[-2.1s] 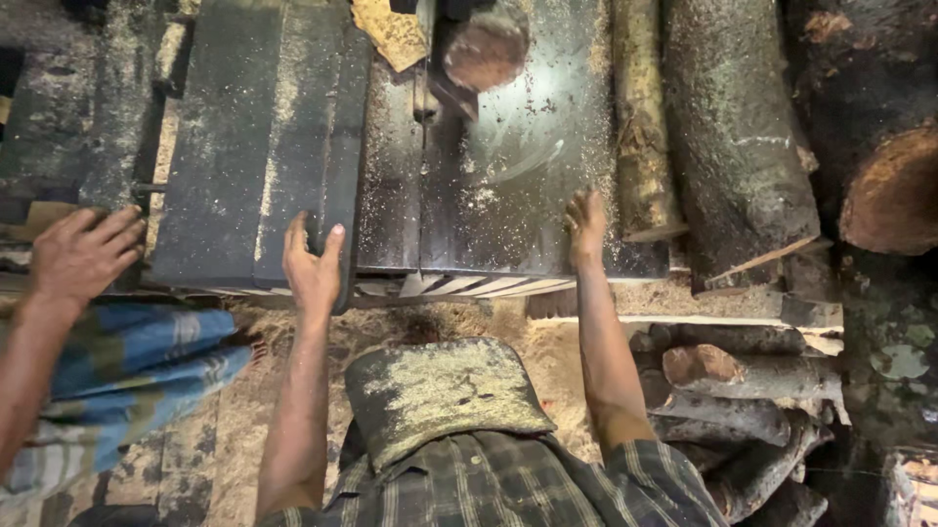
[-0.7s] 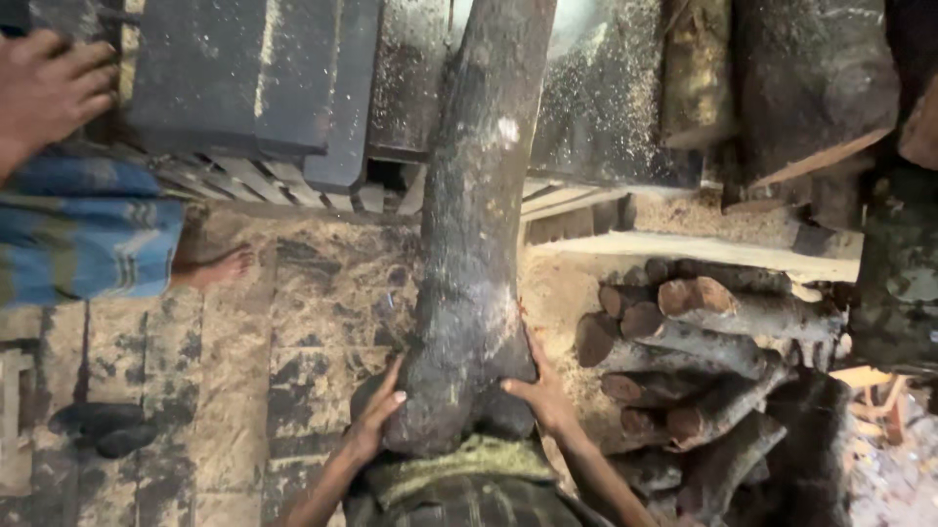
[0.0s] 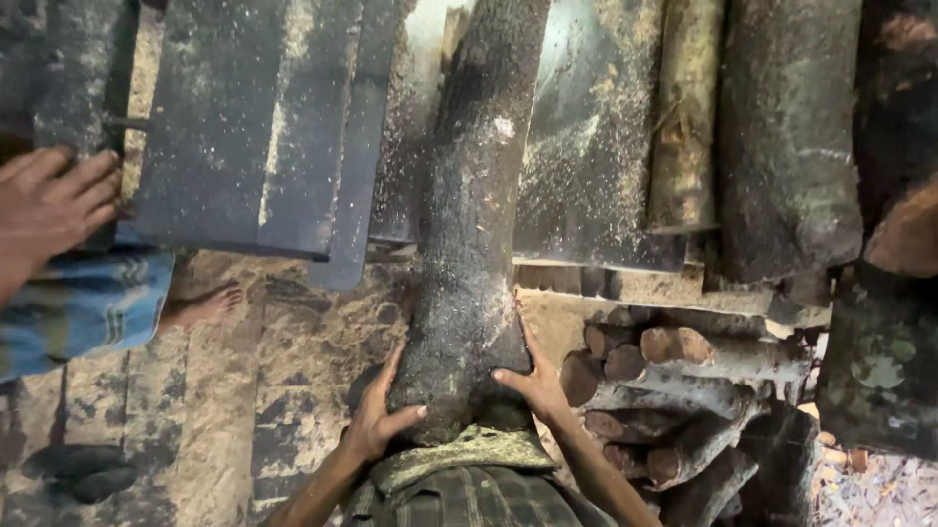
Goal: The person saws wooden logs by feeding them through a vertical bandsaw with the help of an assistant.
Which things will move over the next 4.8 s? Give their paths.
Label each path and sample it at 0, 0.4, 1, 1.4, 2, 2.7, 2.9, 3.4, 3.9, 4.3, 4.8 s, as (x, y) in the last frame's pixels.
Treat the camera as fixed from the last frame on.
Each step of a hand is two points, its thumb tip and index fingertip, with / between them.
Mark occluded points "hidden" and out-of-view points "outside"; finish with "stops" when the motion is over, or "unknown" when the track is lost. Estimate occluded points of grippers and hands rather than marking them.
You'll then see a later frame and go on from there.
dark log with a flared end: (472, 220) (476, 140) (489, 88) (493, 69) outside outside outside (545, 111) (446, 315) (407, 273) (389, 208)
left hand: (420, 413)/(401, 344) (426, 322)/(411, 268) (418, 205)/(408, 168) (409, 118)/(399, 81) (352, 39)/(323, 5) (441, 243)/(383, 206) (434, 281)/(396, 260) (464, 249)/(467, 242) (384, 489)/(380, 421) (353, 450)/(349, 396) (360, 444)/(364, 393)
right hand: (497, 376)/(519, 324) (497, 296)/(525, 250) (516, 206)/(544, 162) (525, 136)/(558, 101) outside outside outside (508, 172)/(590, 117) (421, 430)/(472, 344) (391, 387)/(440, 303) (385, 345)/(436, 263)

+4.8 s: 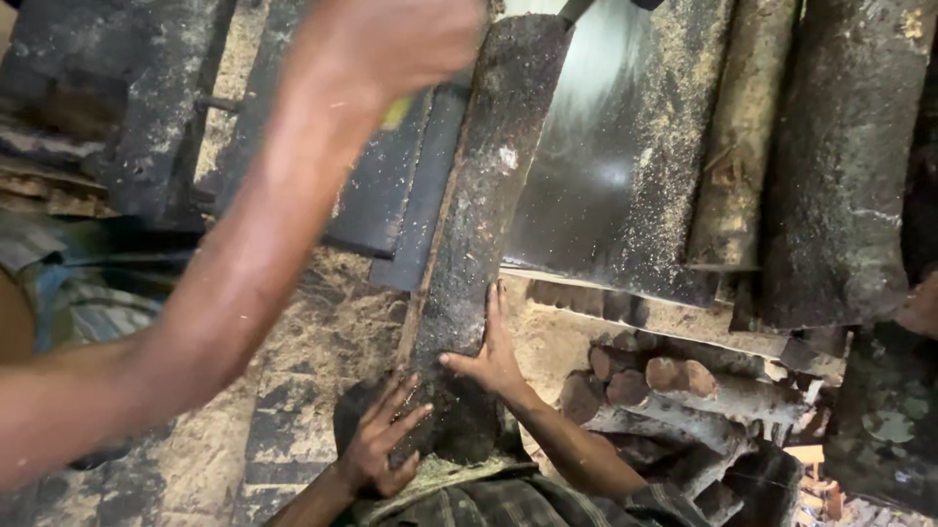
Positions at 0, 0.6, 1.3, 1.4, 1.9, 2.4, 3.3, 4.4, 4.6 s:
dark log with a flared end: (481, 234) (517, 179) (553, 165) (585, 18) (583, 189) (683, 89) hidden hidden hidden
thick log with white marks and an orange knot: (838, 154) (838, 154) (838, 154) (838, 154) (838, 154) (837, 257) (726, 153) (612, 264) (601, 263)
left hand: (412, 457)/(425, 407) (461, 318)/(467, 266) (456, 126)/(449, 143) (546, 99)/(524, 116) (709, 95)/(700, 79) (783, 360)/(819, 317) (723, 231)/(673, 152) (532, 375)/(507, 334) (542, 408)/(496, 347)
right hand: (444, 362)/(499, 288) (515, 296)/(536, 245) (571, 211)/(572, 197) (553, 231)/(554, 218) (577, 202)/(587, 186) (911, 367)/(904, 344) (782, 271)/(813, 256) (566, 386)/(568, 341) (567, 413)/(564, 359)

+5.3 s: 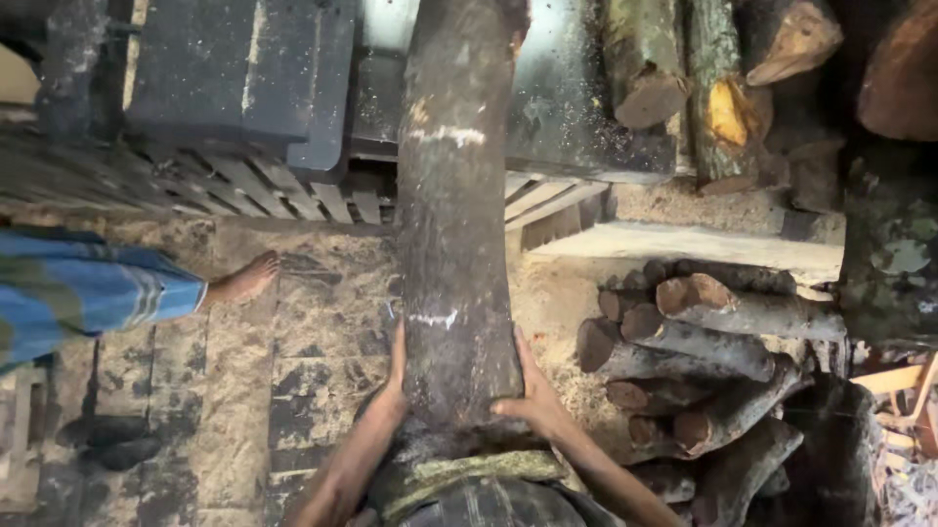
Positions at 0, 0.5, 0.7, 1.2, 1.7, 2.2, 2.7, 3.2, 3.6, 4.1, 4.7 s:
thick log with white marks and an orange knot: (457, 205) (437, 137) (434, 138) (432, 112) (433, 58) outside (429, 4) (441, 21) outside outside outside
left hand: (409, 315)/(449, 318) (390, 290)/(425, 294) (388, 291)/(424, 297) (389, 262)/(429, 274) (387, 208)/(424, 220) (385, 130)/(416, 142) (382, 56)/(415, 71) (365, 10)/(382, 21) outside (260, 28)/(228, 18) (251, 22)/(224, 12)
right hand: (490, 417)/(519, 333) (466, 356)/(503, 282) (467, 355)/(504, 286) (468, 325)/(503, 259) (463, 266)/(496, 211) (460, 180)/(492, 128) (460, 97)/(491, 50) (464, 27)/outside outside outside outside

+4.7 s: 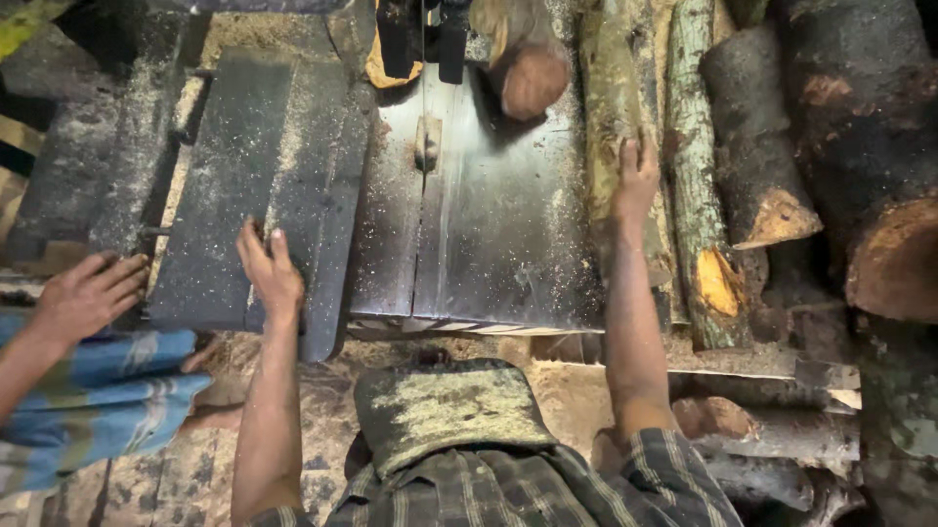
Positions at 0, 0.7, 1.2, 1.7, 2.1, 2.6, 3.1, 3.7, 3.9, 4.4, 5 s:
thick log with white marks and an orange knot: (528, 59) (525, 241) (469, 408) (461, 337) (451, 292) (450, 246) (453, 192) (451, 212) (447, 199) (451, 169) (455, 165)
left hand: (277, 233)/(251, 219) (489, 334)/(470, 298) outside/(406, 495) (427, 497)/(408, 432) (422, 452)/(401, 395) (422, 381)/(404, 333) (426, 292)/(408, 256) (423, 305)/(402, 277) (407, 319)/(399, 296) (403, 260)/(396, 244) (409, 250)/(389, 228)
right hand: (635, 141)/(646, 131) (532, 322)/(570, 287) outside/(519, 482) (477, 489)/(515, 413) (472, 446)/(506, 381) (468, 371)/(501, 318) (473, 279)/(504, 234) (486, 296)/(514, 264) (474, 319)/(499, 278) (469, 256)/(495, 224) (482, 142)/(501, 122)

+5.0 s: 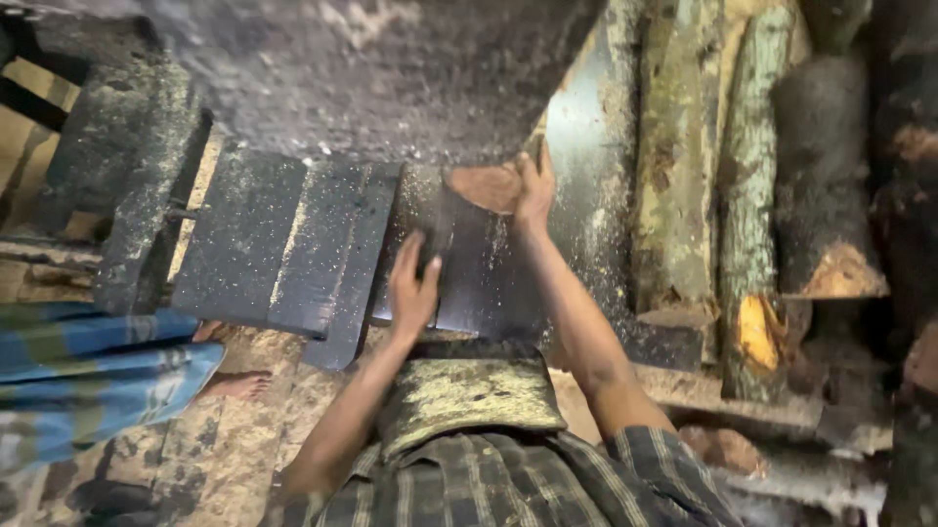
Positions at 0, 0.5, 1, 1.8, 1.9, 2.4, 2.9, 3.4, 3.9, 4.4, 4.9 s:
thick log with white marks and an orange knot: (491, 176) (537, 28) (552, 77) (476, 367) (450, 388) (417, 325) (407, 265) (421, 188) (425, 156) (423, 150) (418, 125)
left hand: (433, 257)/(416, 231) (438, 325)/(404, 289) (419, 357)/(399, 345) (390, 484)/(409, 471) (370, 521)/(401, 514) (352, 470)/(387, 469) (340, 417)/(333, 387) (390, 338)/(379, 279) (388, 270)/(381, 222) (380, 256)/(376, 225) (400, 127)/(394, 107)
right hand: (523, 157)/(545, 137) (583, 86)/(612, 80) (601, 56)/(649, 43) (433, 517)/(499, 427) outside/(474, 457) (378, 467)/(434, 380) (406, 398)/(463, 326) (453, 375)/(474, 282) (448, 307)/(468, 224) (447, 321)/(450, 298) (456, 246)/(471, 221)

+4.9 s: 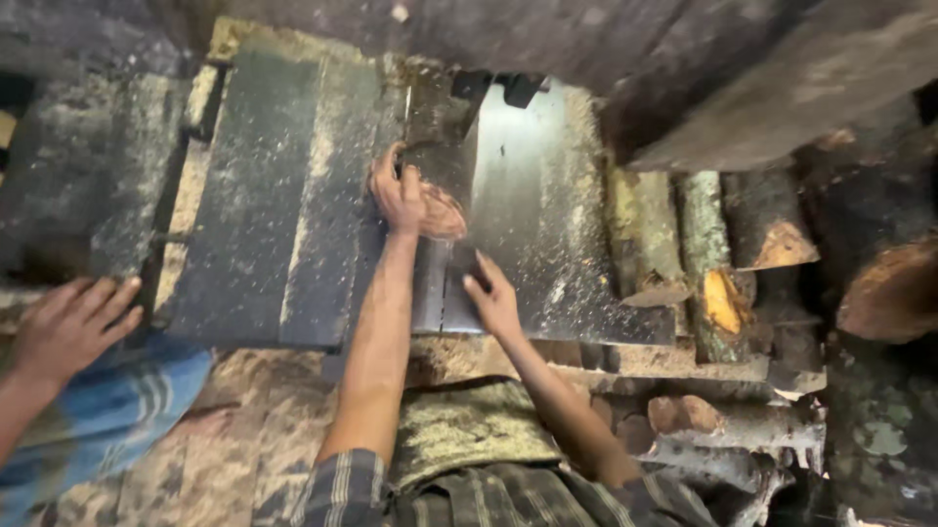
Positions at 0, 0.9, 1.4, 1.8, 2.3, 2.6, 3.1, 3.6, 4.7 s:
thick log with white marks and an orange knot: (432, 168) (460, 110) hidden hidden hidden hidden hidden hidden hidden
long dark flat spacer board: (366, 242) (371, 228) (434, 329) (362, 204) (385, 204) stops
wood slab with a pale cut face and bark back: hidden (530, 279) (530, 279) (530, 279) (572, 291) outside outside (475, 486) (486, 116)
left hand: (411, 169)/(402, 148) (123, 310)/(143, 297) (127, 284)/(150, 270) (289, 470)/(278, 451) (471, 388)/(476, 342) (571, 473)/(572, 453) (501, 492)/(483, 464) (449, 503)/(419, 445) (456, 289)/(438, 263)
right hand: (469, 280)/(480, 254) (369, 324)/(382, 301) (434, 441)/(459, 383) (355, 281)/(359, 253) (526, 388)/(559, 334) outside outside/(517, 513) (461, 447)/(491, 411) (488, 111)/(495, 96)

